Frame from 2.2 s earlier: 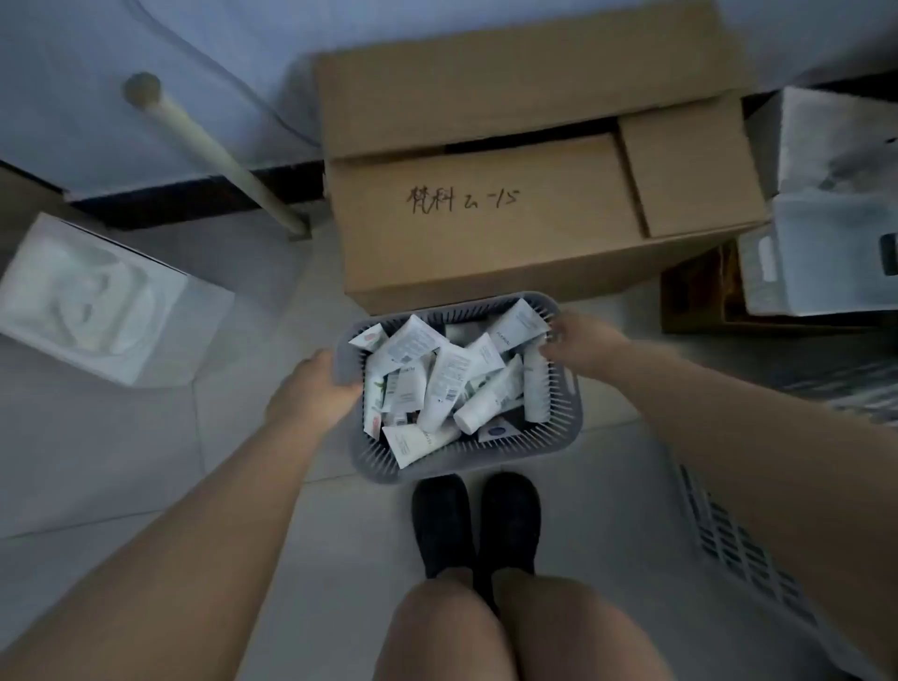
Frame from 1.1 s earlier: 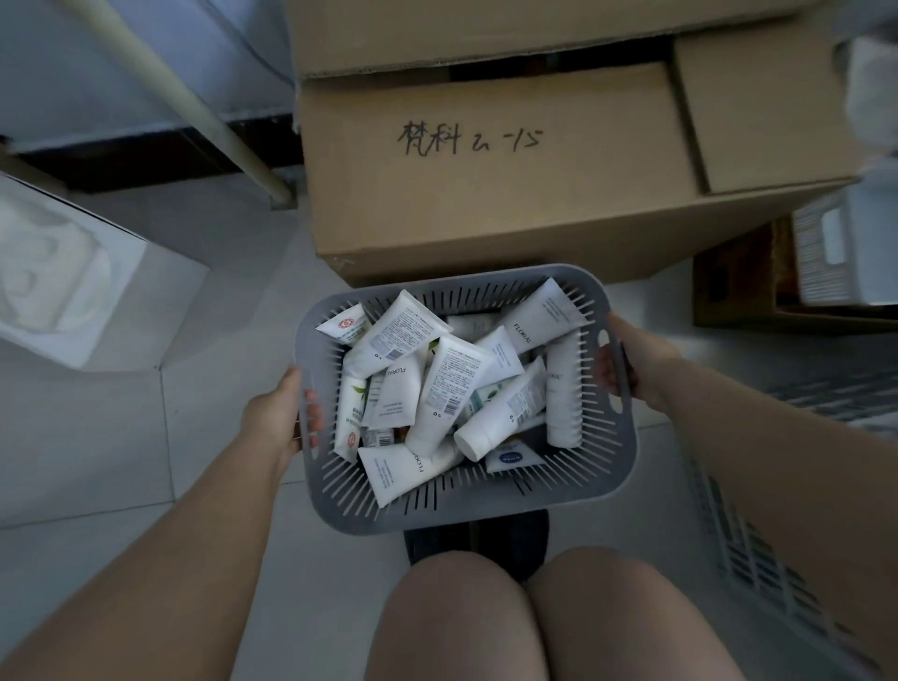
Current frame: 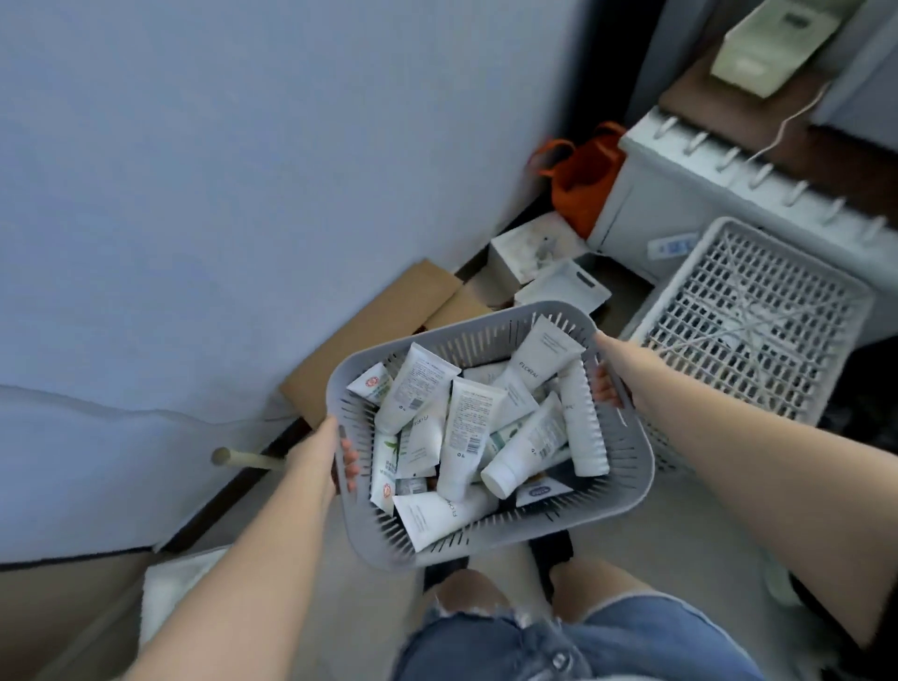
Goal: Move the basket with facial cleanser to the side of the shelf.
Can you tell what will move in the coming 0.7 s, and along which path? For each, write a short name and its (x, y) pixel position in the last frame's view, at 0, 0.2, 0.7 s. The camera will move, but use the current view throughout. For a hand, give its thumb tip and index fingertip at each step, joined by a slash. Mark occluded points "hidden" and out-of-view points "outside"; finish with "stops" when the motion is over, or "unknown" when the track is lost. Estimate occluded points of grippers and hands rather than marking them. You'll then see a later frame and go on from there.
gray slotted plastic basket: (488, 435) (497, 453) (585, 540)
white FLORAL cleanser tube: (467, 437) (476, 447) (569, 519)
white FLORAL cleanser tube: (424, 440) (430, 436) (538, 481)
white FLORAL cleanser tube: (512, 399) (530, 425) (642, 537)
white FLORAL cleanser tube: (526, 448) (531, 478) (610, 590)
white FLORAL cleanser tube: (582, 418) (601, 464) (683, 625)
left hand: (337, 415)/(349, 444) (358, 385)/(362, 418) (497, 379)/(482, 413)
right hand: (584, 331)/(593, 375) (627, 380)/(621, 424) (791, 577)/(760, 624)

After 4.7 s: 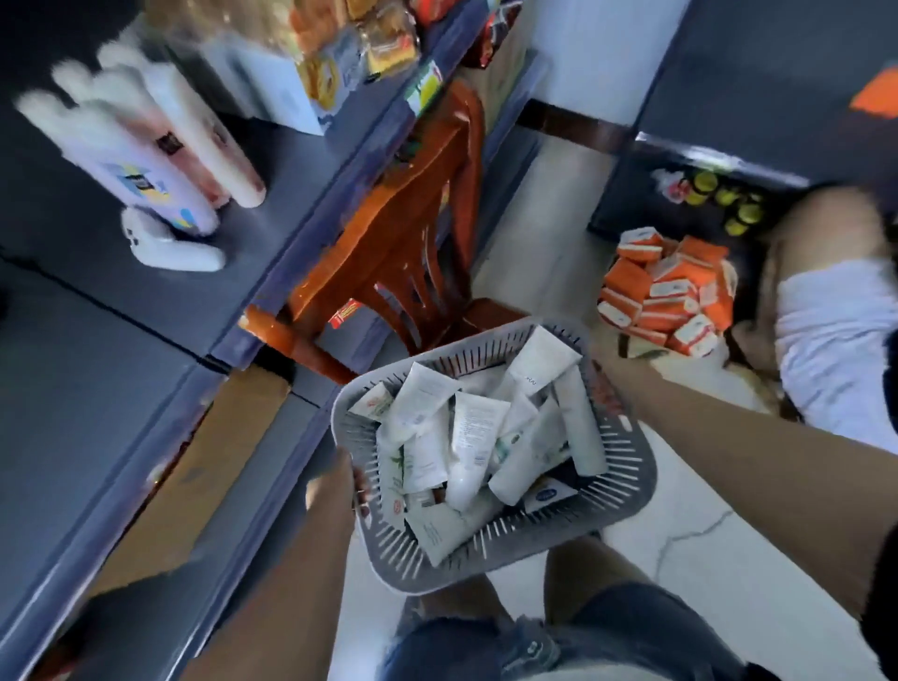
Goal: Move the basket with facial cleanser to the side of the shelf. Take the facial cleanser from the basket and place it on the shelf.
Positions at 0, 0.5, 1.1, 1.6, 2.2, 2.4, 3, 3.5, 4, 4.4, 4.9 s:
gray slotted plastic basket: (491, 455) (513, 423) (519, 398) stops
white FLORAL cleanser tube: (473, 448) (501, 417) (510, 390) (508, 392) (508, 392) (508, 392) (519, 382) (549, 363) (606, 338) (509, 249) hidden
white FLORAL cleanser tube: (427, 452) (464, 399) (485, 368) (487, 363) (487, 363) (488, 366) (486, 366) (469, 360) (483, 327) (138, 394) hidden
white FLORAL cleanser tube: (516, 414) (550, 397) (555, 384) (554, 384) (554, 384) (554, 384) hidden hidden hidden hidden hidden
white FLORAL cleanser tube: (529, 452) (544, 446) (538, 428) (531, 434) (531, 434) (531, 434) (531, 434) (531, 434) (531, 434) (531, 434) hidden
white FLORAL cleanser tube: (579, 421) (603, 438) (590, 437) (588, 440) (588, 440) (588, 440) (588, 440) (588, 440) (588, 440) hidden hidden
left hand: (346, 453)/(356, 474) (396, 375)/(395, 386) (429, 332)/(435, 340) (465, 337)/(462, 323) (484, 380)/(477, 366) (483, 382)/(467, 378) (476, 383)/(466, 386) (457, 324)/(461, 322) (455, 215)/(461, 212) outside unknown
right hand: (585, 346)/(595, 376) (637, 365)/(628, 406) (637, 379)/(624, 411) (589, 381)/(617, 375) (521, 390)/(544, 396) (516, 387)/(528, 391) (528, 380)/(540, 374) (568, 344)/(567, 335) (703, 198)/(604, 265) outside/(407, 78) unknown

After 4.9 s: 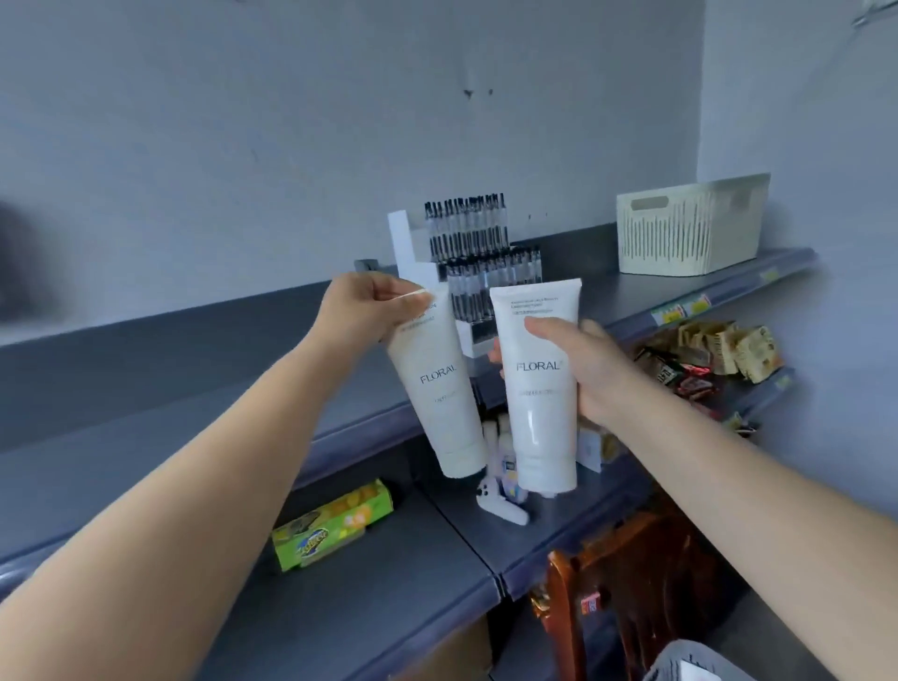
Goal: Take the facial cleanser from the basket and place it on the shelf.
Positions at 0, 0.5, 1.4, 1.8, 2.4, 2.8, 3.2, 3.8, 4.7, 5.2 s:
white FLORAL cleanser tube: (540, 383) (380, 332) (349, 324) (350, 320) (314, 352) (308, 359) (302, 361) stops
white FLORAL cleanser tube: (436, 379) (272, 328) (297, 352) (288, 352) (273, 346) (269, 342) (271, 289) (271, 283) hidden hidden
left hand: (432, 297)/(428, 299) (265, 252)/(259, 251) (293, 293)/(293, 292) (291, 336)/(278, 311) (284, 328)/(272, 304) (277, 346)/(273, 329) (277, 347)/(275, 329) (229, 334)/(229, 321) (512, 537)/(515, 520) (679, 659)/(685, 640)
right hand: (521, 324)/(504, 326) (357, 268)/(346, 273) (331, 276)/(325, 276) (335, 269)/(329, 270) (298, 301)/(290, 297) (298, 369)/(294, 326) (296, 369)/(296, 330) (318, 346)/(324, 314) (562, 516)/(564, 485) outside/(766, 663)

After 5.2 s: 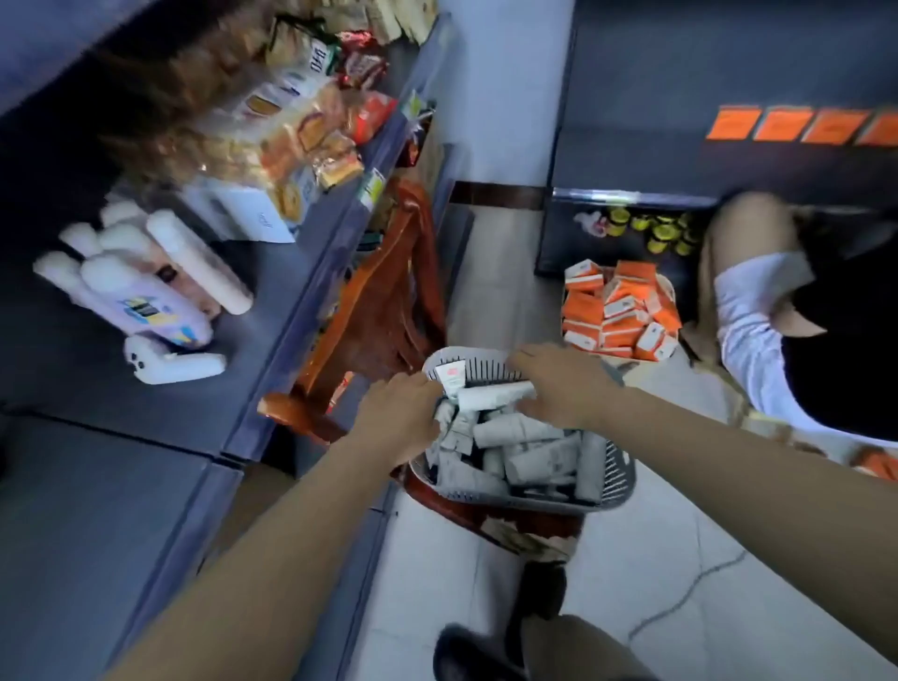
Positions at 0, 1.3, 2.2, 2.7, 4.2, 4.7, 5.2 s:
white FLORAL cleanser tube: hidden (529, 424) (492, 252) hidden hidden hidden hidden
white FLORAL cleanser tube: hidden (545, 464) (621, 262) hidden hidden hidden hidden
left hand: (439, 409)/(439, 384) (515, 440)/(509, 418) (509, 273)/(493, 258) outside unknown
right hand: (511, 395)/(504, 361) (530, 449)/(556, 465) (605, 252)/(592, 239) outside unknown

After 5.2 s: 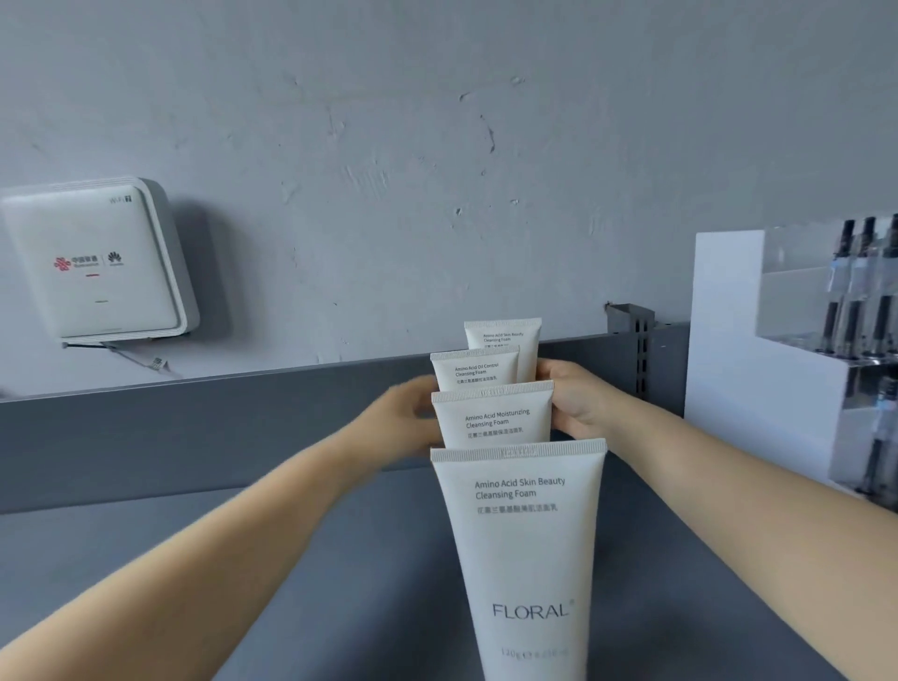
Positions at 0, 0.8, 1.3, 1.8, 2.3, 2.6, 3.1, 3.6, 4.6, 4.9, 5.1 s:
white FLORAL cleanser tube: (505, 351) (484, 341) (474, 344) stops
left hand: (463, 432)/(474, 394) (452, 378)/(457, 366) (442, 337)/(443, 326) (476, 298)/(470, 274) outside unknown
right hand: (501, 390)/(493, 376) (499, 361)/(483, 355) (527, 320)/(524, 311) (630, 344)/(621, 314) outside unknown

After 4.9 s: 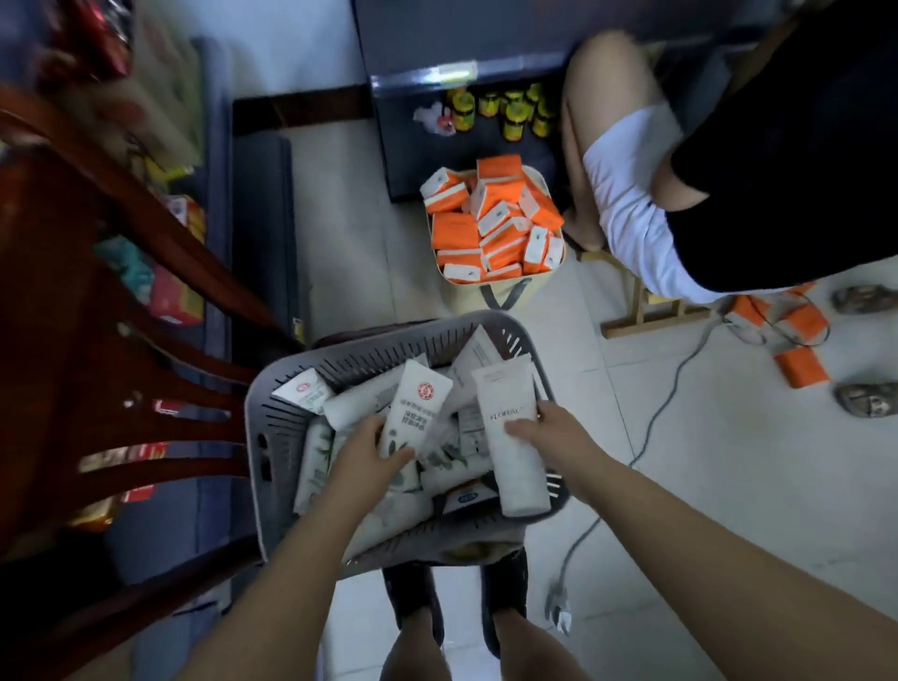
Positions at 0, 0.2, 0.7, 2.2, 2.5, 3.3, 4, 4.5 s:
white cleanser tube with red logo and green leaves: (410, 418) (332, 418) hidden hidden hidden hidden hidden hidden
white FLORAL cleanser tube: (512, 437) (470, 396) hidden hidden hidden hidden hidden hidden
left hand: (412, 444)/(399, 423) (347, 425)/(327, 405) unknown
right hand: (502, 422)/(506, 413) (461, 397)/(458, 361) unknown

